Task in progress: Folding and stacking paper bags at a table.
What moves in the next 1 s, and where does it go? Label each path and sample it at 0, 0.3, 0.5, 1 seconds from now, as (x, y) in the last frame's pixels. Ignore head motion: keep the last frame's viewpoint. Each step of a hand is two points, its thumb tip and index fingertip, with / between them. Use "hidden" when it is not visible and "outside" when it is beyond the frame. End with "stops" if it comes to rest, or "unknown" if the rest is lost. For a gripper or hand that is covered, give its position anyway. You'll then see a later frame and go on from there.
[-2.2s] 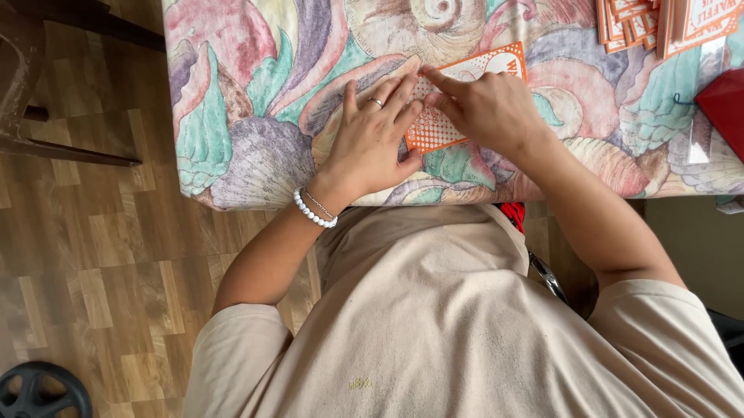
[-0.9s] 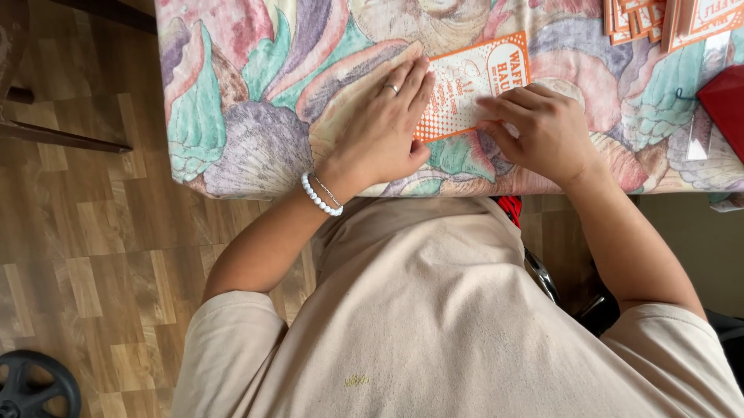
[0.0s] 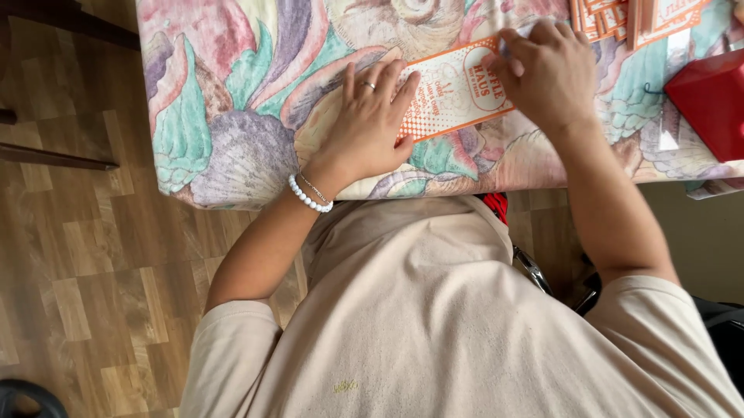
folded orange and white paper bag: (456, 92) (457, 117) (460, 123) outside
left hand: (411, 135)/(418, 71) (445, 116)/(435, 52) (437, 93)/(436, 95) (431, 54)/(407, 8)
right hand: (487, 57)/(500, 30) (464, 83)/(467, 74) (472, 98)/(482, 63) (618, 4)/outside

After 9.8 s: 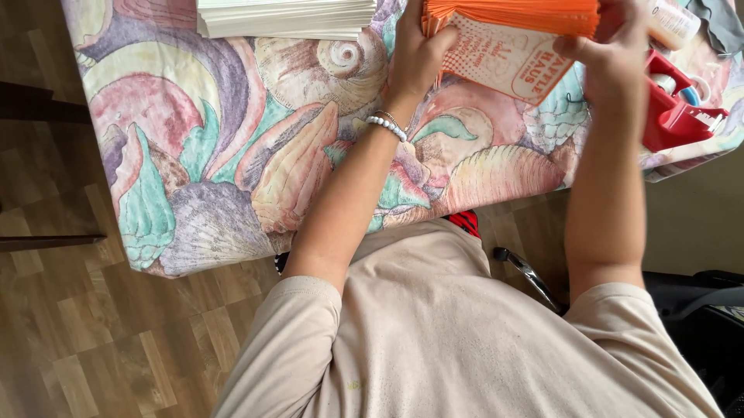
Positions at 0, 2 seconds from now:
stack of folded orange paper bags: (509, 41) outside
left hand: (453, 34)/(450, 21) outside
right hand: (553, 42)/outside outside

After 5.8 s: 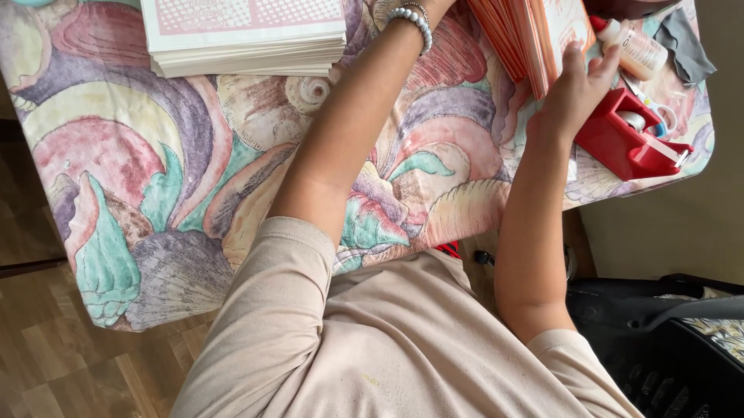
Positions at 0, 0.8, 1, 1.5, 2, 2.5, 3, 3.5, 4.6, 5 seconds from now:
stack of folded orange paper bags: (535, 35) (542, 36) (544, 13) stops
bunch of unfolded printed paper sheets: hidden hidden hidden (223, 11) (245, 12) (245, 14) (246, 14) (249, 13) (348, 165) (333, 163)
right hand: (575, 48)/(618, 46) (586, 42)/(636, 30) (569, 12)/outside (262, 22)/(269, 35) outside (272, 14)/(264, 2) outside/(291, 2) outside/(297, 1) (359, 179)/(428, 98) (377, 157)/(415, 69)

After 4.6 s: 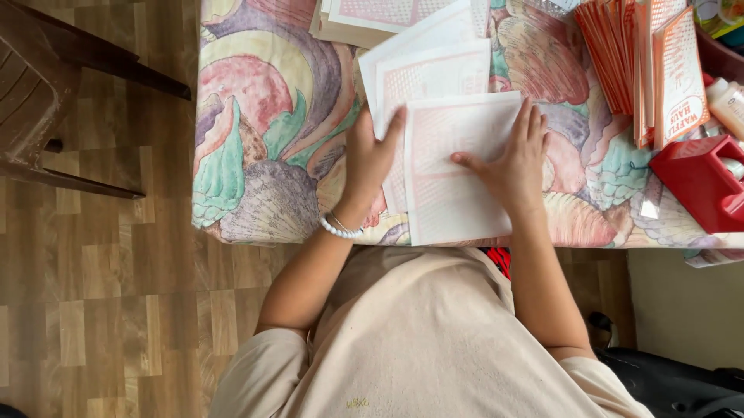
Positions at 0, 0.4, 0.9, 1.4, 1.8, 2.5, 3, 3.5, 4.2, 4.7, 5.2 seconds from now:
bunch of unfolded printed paper sheets: (448, 139) (448, 121) (458, 82) (452, 93) (457, 89) (451, 91) (451, 93) (432, 134) (442, 142) stops
left hand: (405, 112)/(387, 94) (412, 121)/(404, 99) (380, 88)/(377, 67) (376, 90)/(376, 68) (372, 90)/(378, 68) (372, 95)/(384, 91) (373, 93)/(384, 103) (402, 139)/(346, 63) (368, 135)/(370, 129) (361, 141)/(364, 141) (359, 145)/(363, 146)
right hand: (449, 157)/(532, 99) (485, 129)/(543, 57) (483, 102)/(513, 69) (487, 103)/(509, 87) (492, 107)/(516, 89) (488, 113)/(511, 98) (509, 120)/(597, 79) (479, 115)/(488, 114) (491, 135)/(505, 137) (493, 137)/(505, 142) (497, 142)/(509, 143)

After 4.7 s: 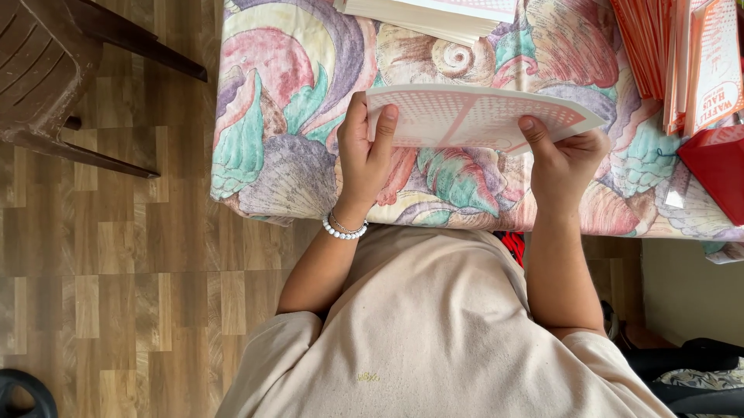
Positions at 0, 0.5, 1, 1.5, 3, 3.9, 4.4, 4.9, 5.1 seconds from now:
bunch of unfolded printed paper sheets: (468, 117) (472, 116) (470, 114) (467, 115) (456, 157) stops
left hand: (387, 108)/(391, 110) (386, 111)/(390, 114) (389, 112)/(391, 115) (388, 111)/(392, 112) (398, 97)/(399, 91) (389, 112)/(401, 104) (402, 112)/(392, 115) (392, 102)/(388, 118) (391, 103)/(391, 116)
right hand: (522, 112)/(533, 118) (525, 117)/(537, 118) (522, 115)/(533, 120) (519, 116)/(528, 121) (460, 92)/(458, 93) (457, 100)/(443, 97) (449, 108)/(443, 108) (452, 107)/(426, 103) (445, 103)/(429, 101)

